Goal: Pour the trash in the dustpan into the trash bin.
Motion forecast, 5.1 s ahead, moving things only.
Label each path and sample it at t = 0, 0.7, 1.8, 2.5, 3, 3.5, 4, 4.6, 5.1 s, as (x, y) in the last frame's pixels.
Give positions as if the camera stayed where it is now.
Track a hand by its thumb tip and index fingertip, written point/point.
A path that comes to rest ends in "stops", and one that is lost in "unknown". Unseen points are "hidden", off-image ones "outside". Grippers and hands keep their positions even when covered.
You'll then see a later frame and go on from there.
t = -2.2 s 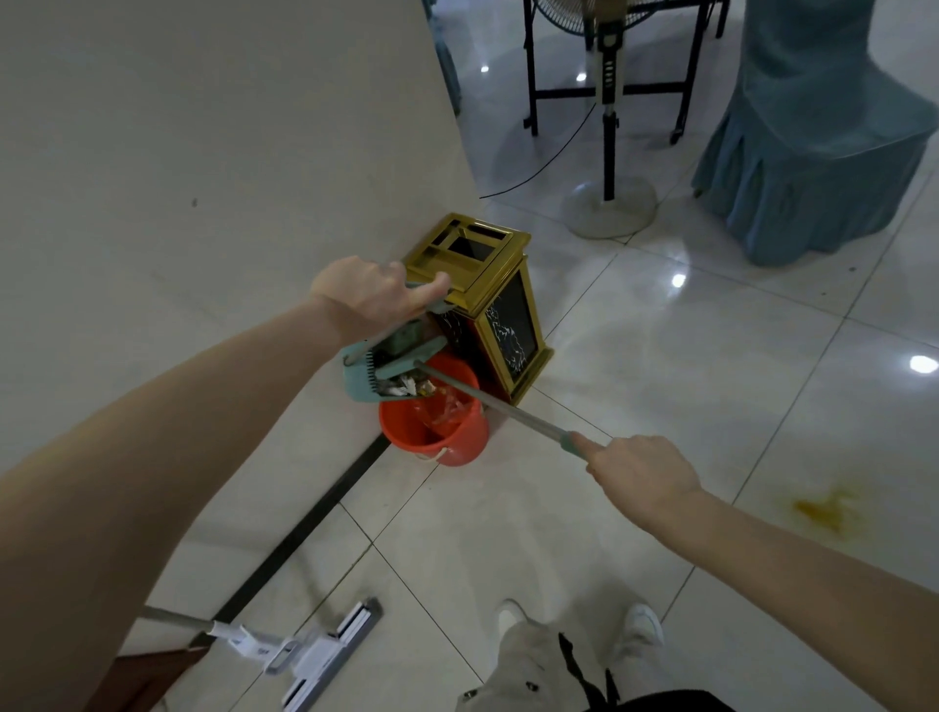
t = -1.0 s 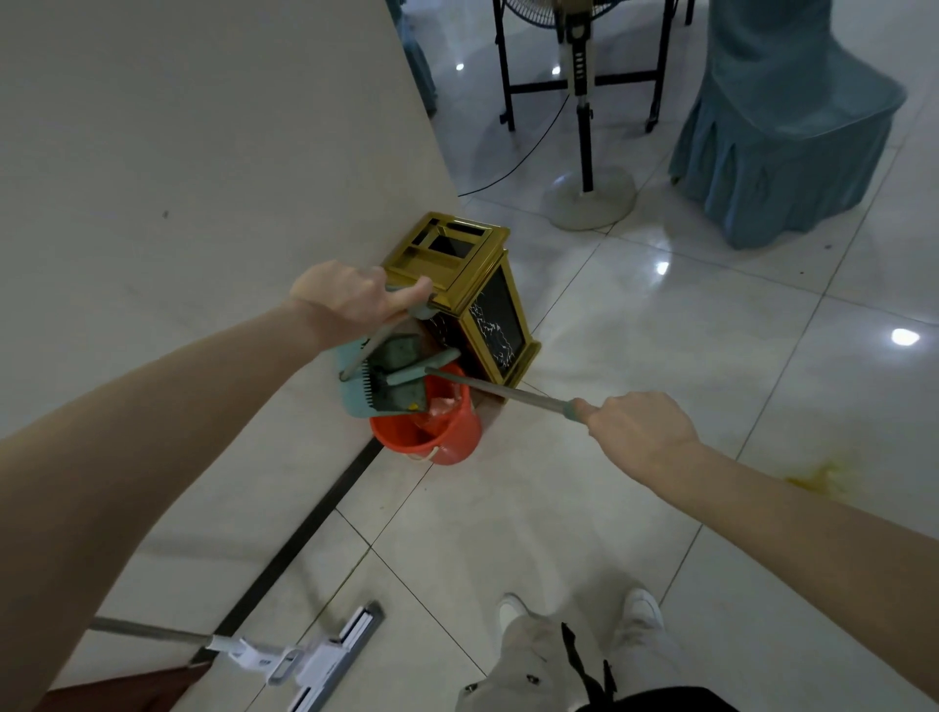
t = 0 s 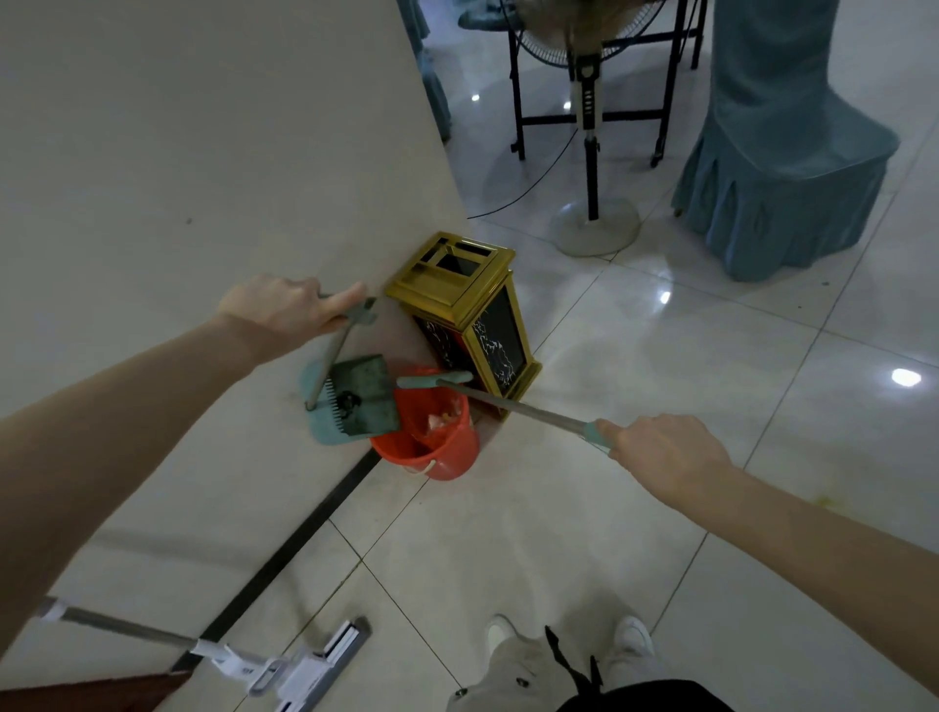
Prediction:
teal long-handled dustpan: (349, 398) (274, 518) (427, 571) (502, 480) (509, 447) (508, 451) (509, 430) (521, 438) (499, 445)
teal broom with yellow cap: (521, 408) (394, 452) (404, 551) (463, 426) (442, 360) (438, 320) (458, 294) (460, 288) (416, 279)
left hand: (348, 321)/(361, 285) (200, 442)/(197, 400) (349, 527)/(358, 496) (463, 421)/(472, 401) (447, 372)/(462, 351) (474, 356)/(474, 325) (495, 336)/(484, 325) (497, 334)/(487, 323) (452, 331)/(454, 304)
right hand: (608, 439)/(594, 417) (522, 471)/(494, 445) (438, 563)/(440, 561) (441, 393)/(460, 400) (437, 329)/(447, 319) (432, 281)/(446, 272) (447, 267)/(457, 256) (451, 265)/(462, 249) (413, 249)/(418, 227)

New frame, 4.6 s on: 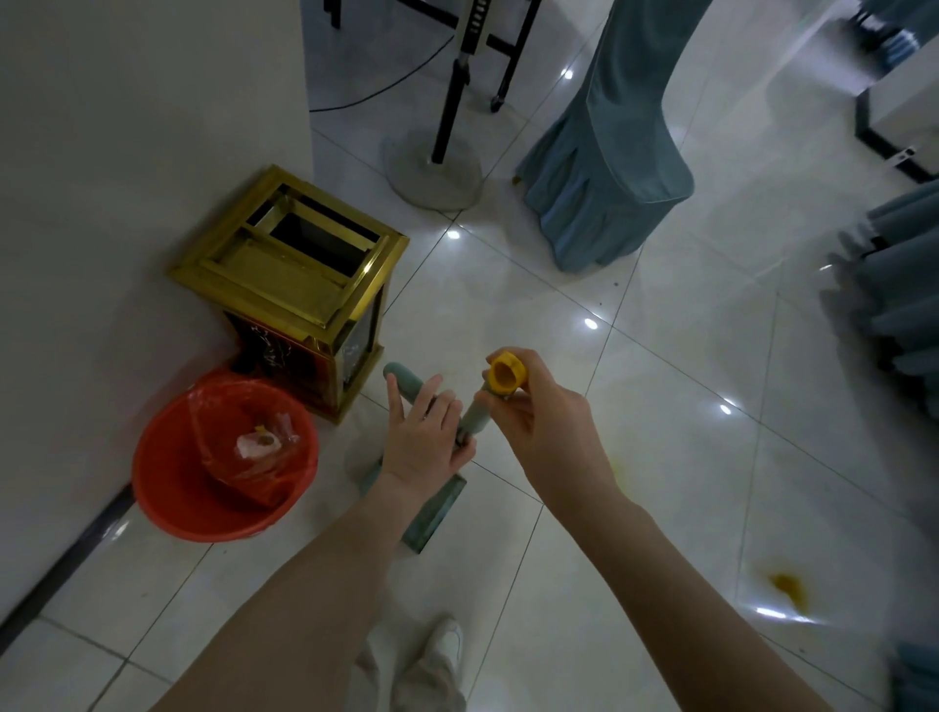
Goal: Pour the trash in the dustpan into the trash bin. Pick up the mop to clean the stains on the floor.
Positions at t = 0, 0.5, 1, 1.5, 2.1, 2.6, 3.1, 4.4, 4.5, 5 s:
teal long-handled dustpan: (418, 499) (390, 511) (390, 511) hidden hidden hidden hidden hidden hidden hidden
teal broom with yellow cap: (471, 424) (467, 484) outside hidden hidden hidden hidden hidden hidden hidden
left hand: (467, 442)/(443, 416) (413, 456)/(411, 405) outside unknown
right hand: (477, 400)/(489, 364) (478, 436)/(476, 373) outside unknown

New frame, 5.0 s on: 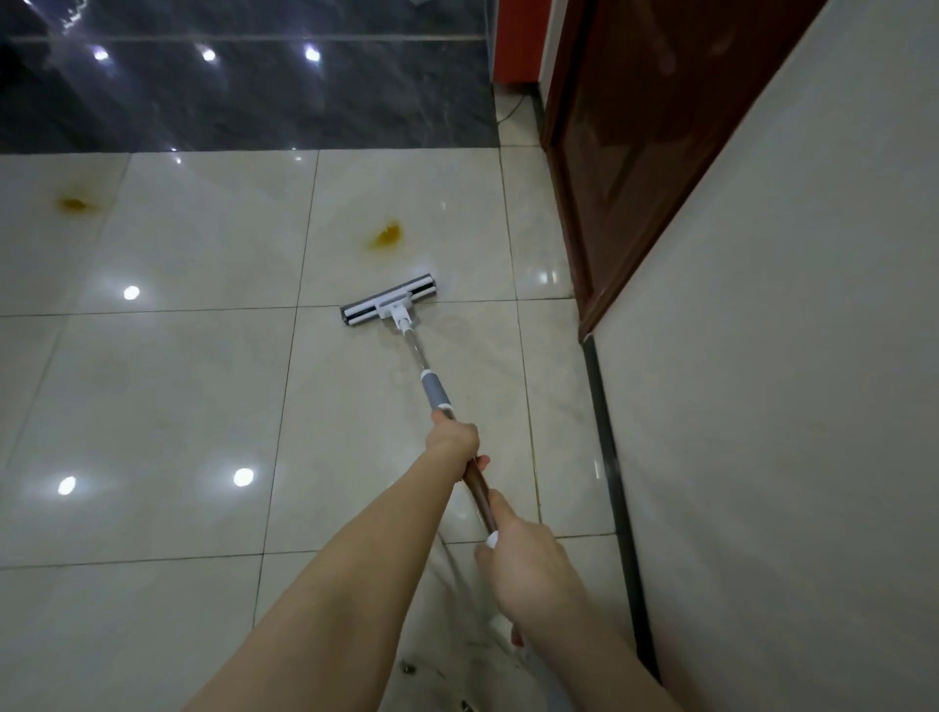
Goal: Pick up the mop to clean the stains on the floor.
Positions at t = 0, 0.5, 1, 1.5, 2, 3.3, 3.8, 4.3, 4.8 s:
white mop with metal handle: (446, 414) (405, 327) (367, 220) (368, 239) (418, 317) (321, 111) (364, 199) (329, 198) (163, 132)
left hand: (467, 432)/(447, 414) (420, 339)/(402, 325) (378, 233)/(369, 226) (378, 252)/(365, 241) (433, 325)/(412, 316) (336, 121)/(327, 127) (380, 213)/(366, 223) (344, 205)/(335, 217) (188, 140)/(182, 157)
right hand: (487, 536)/(482, 481) (406, 401)/(421, 363) (366, 255)/(372, 231) (370, 284)/(377, 249) (440, 372)/(441, 322) (350, 126)/(332, 101) (425, 193)/(372, 159) (394, 180)/(348, 172) (198, 99)/(167, 104)

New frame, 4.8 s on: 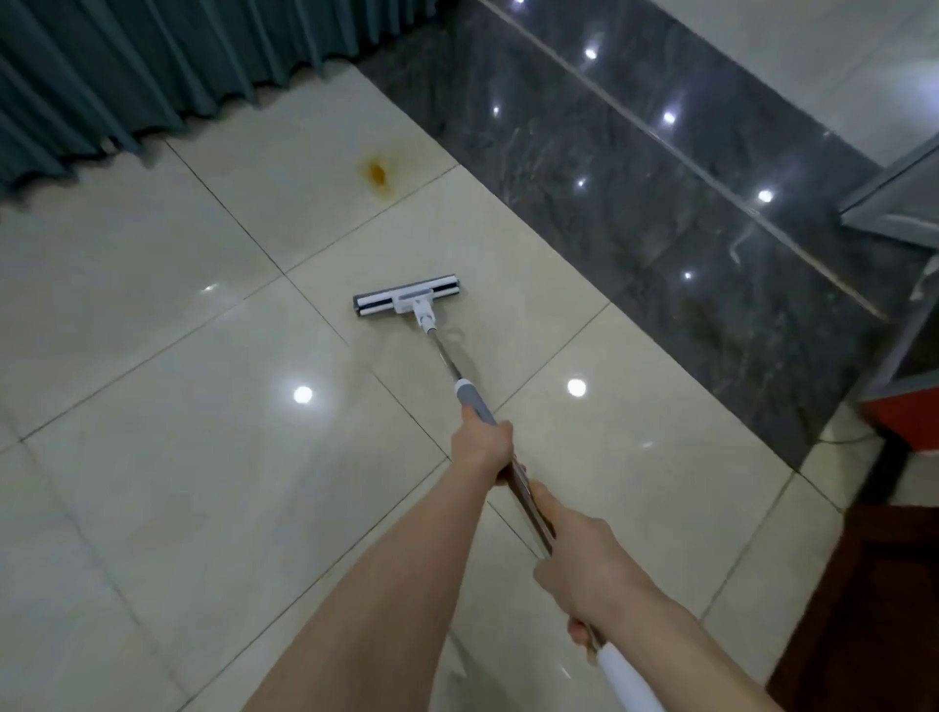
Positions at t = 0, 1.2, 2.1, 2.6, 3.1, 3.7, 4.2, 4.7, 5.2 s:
white mop with metal handle: (484, 417) (382, 39) (454, 146) (455, 110) (388, 13) (364, 46) (397, 186) (334, 269) (230, 381)
left hand: (502, 427)/(478, 413) (397, 77)/(391, 85) (464, 177)/(444, 167) (469, 134)/(451, 134) (400, 37)/(394, 48) (378, 74)/(370, 80) (411, 210)/(398, 215) (359, 289)/(346, 292) (274, 387)/(260, 387)
right hand: (565, 554)/(519, 466) (398, 48)/(391, 26) (460, 182)/(475, 153) (468, 141)/(475, 111) (397, 34)/(390, 9) (375, 77)/(374, 45) (442, 231)/(420, 183) (403, 332)/(354, 280) (308, 466)/(268, 409)

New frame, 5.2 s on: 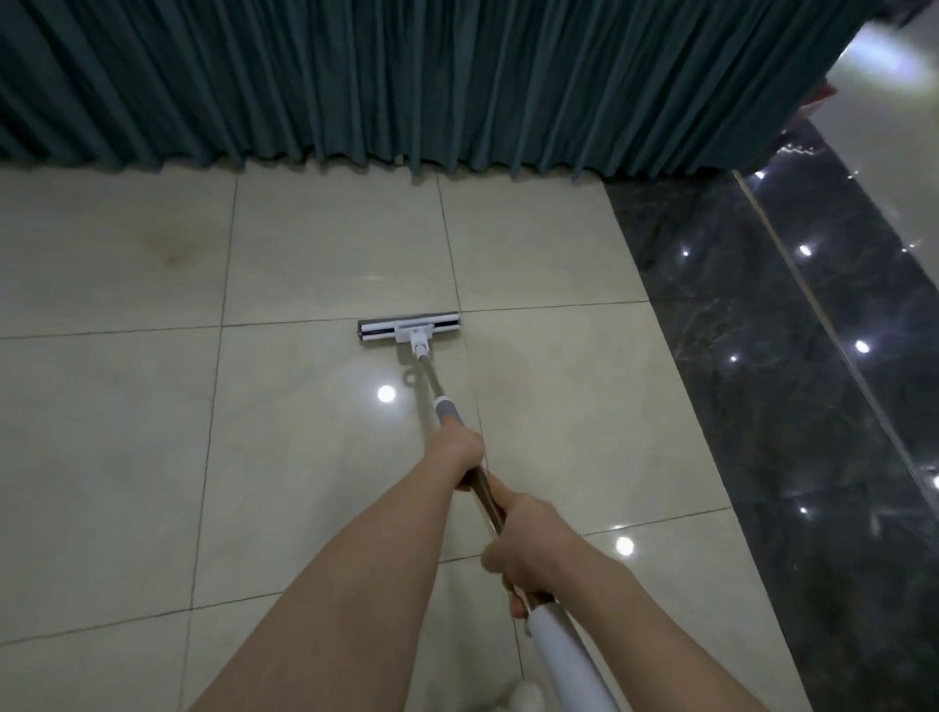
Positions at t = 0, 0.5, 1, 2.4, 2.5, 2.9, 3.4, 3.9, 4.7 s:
white mop with metal handle: (455, 424) (403, 595) (378, 516) (119, 139) (99, 126) (27, 90) (69, 111) (226, 157) (43, 69)
left hand: (468, 439)/(450, 427) (422, 581)/(399, 559) (397, 502)/(385, 499) (153, 162)/(153, 179) (136, 149)/(139, 166) (63, 116)/(66, 134) (105, 133)/(100, 149) (260, 178)/(233, 176) (82, 93)/(81, 99)
right hand: (505, 550)/(485, 474) outside/(449, 666) (479, 628)/(412, 547) (151, 145)/(127, 132) (132, 132)/(108, 121) (42, 97)/(28, 80) (93, 120)/(72, 99) (257, 172)/(248, 156) (60, 89)/(54, 81)

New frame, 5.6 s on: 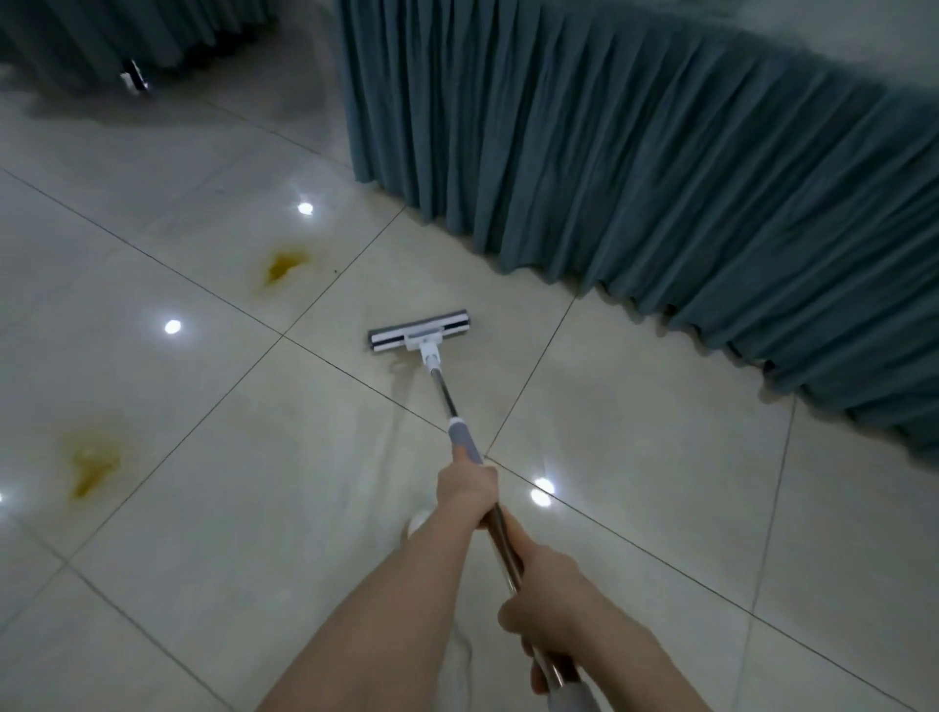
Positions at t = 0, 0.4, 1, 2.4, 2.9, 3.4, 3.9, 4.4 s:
white mop with metal handle: (472, 455) (502, 597) (423, 428) (255, 275) (299, 435) (260, 347) (172, 231) (162, 275)
left hand: (487, 467)/(467, 450) (518, 595)/(485, 567) (454, 439)/(426, 427) (277, 288)/(273, 289) (331, 445)/(320, 438) (284, 359)/(281, 360) (197, 244)/(191, 247) (186, 285)/(181, 289)
right hand: (524, 602)/(491, 490) outside/(544, 660) (479, 552)/(445, 462) (271, 335)/(262, 287) (333, 546)/(311, 457) (289, 423)/(276, 365) (187, 270)/(176, 247) (187, 326)/(176, 291)

